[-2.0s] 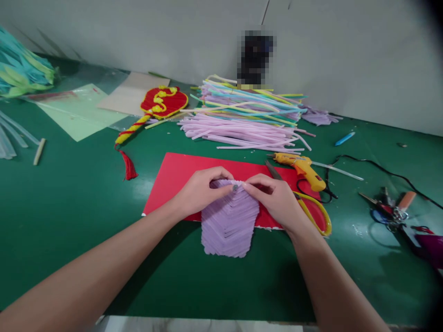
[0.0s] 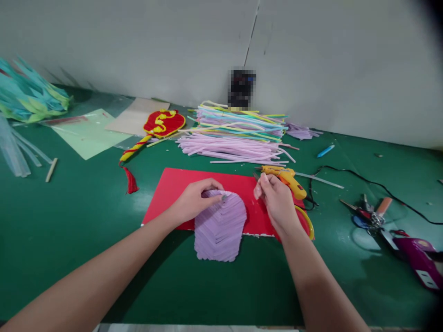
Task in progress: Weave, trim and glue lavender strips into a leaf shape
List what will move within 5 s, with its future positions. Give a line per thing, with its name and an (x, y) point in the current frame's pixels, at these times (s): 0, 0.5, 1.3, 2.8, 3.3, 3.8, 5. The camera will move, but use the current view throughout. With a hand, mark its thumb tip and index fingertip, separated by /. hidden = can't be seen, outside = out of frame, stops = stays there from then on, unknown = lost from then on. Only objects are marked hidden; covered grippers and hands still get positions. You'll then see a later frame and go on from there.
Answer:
left hand: (222, 197)/(222, 193) (221, 196)/(221, 193) (220, 196)/(222, 187) (214, 190)/(219, 188) (214, 195)/(222, 191) (207, 180)/(207, 183) (210, 207)/(211, 180)
right hand: (262, 174)/(260, 187) (266, 174)/(268, 182) (246, 186)/(250, 172) (252, 181)/(218, 188) (258, 180)/(217, 192) (252, 185)/(219, 194) (276, 211)/(278, 199)

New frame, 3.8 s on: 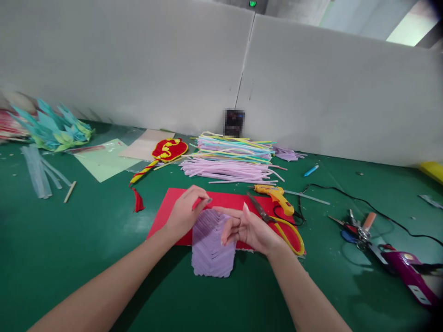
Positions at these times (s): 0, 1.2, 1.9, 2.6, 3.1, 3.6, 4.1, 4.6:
woven lavender leaf: (213, 243) (214, 244) (215, 241) (214, 241) (214, 242) (213, 240) (218, 229) (218, 232)
lavender pipe cleaner: (243, 182) (243, 182) (243, 182) (243, 184) (259, 183) (262, 215) (255, 233) (255, 236)
red and yellow scissors: (269, 219) (275, 225) (284, 218) stops
left hand: (206, 198)/(206, 201) (209, 223)/(209, 198) (208, 229)/(204, 214) (209, 230)/(204, 214) (209, 229)/(206, 212) (209, 219)/(214, 207) (215, 203)/(215, 205) (216, 204)/(218, 203)
right hand: (242, 201)/(216, 210) (269, 226)/(270, 214) (269, 202)/(266, 200) (226, 184)/(222, 185) (232, 181)/(227, 177) (236, 204)/(234, 206) (231, 212)/(231, 217) (228, 216)/(229, 221)

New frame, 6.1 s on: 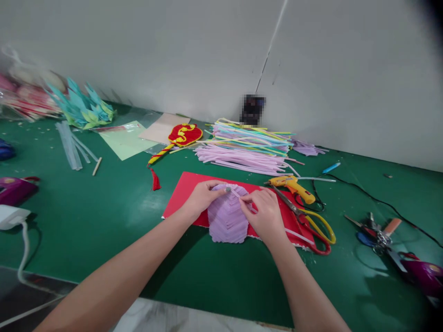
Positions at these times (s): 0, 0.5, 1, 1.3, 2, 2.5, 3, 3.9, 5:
right hand: (242, 201)/(243, 203) (241, 201)/(241, 205) (240, 202)/(240, 206) (240, 202)/(240, 206) (240, 202)/(239, 206) (240, 204)/(239, 208) (240, 204)/(239, 208) (240, 202)/(238, 197) (235, 198)/(233, 194)

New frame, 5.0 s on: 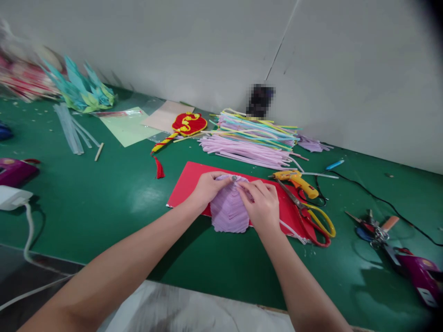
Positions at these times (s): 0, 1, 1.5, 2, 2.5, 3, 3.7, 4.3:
lavender pipe cleaner: (269, 214) (269, 214) (270, 208) (277, 172) (274, 163) (270, 163) (284, 177) (290, 177)

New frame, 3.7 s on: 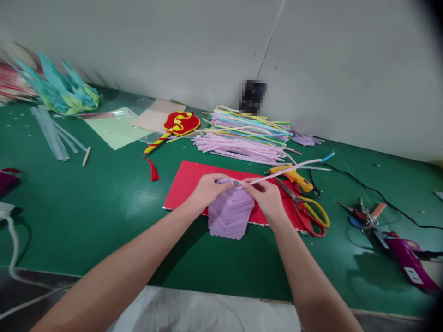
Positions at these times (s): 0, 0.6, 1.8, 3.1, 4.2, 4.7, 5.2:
lavender pipe cleaner: (280, 172) (286, 173) (284, 173) (280, 172) (268, 172) (270, 171) (287, 172)
left hand: (237, 183)/(235, 183) (237, 184)/(235, 182) (232, 176)/(233, 183) (240, 190)/(240, 191) (245, 200)/(246, 203) (245, 199)/(246, 191) (245, 192)/(242, 195)
right hand: (244, 184)/(241, 181) (246, 183)/(244, 182) (247, 182)/(248, 182) (250, 184)/(252, 188) (246, 188)/(248, 193) (250, 185)/(250, 190) (251, 182)/(253, 186)

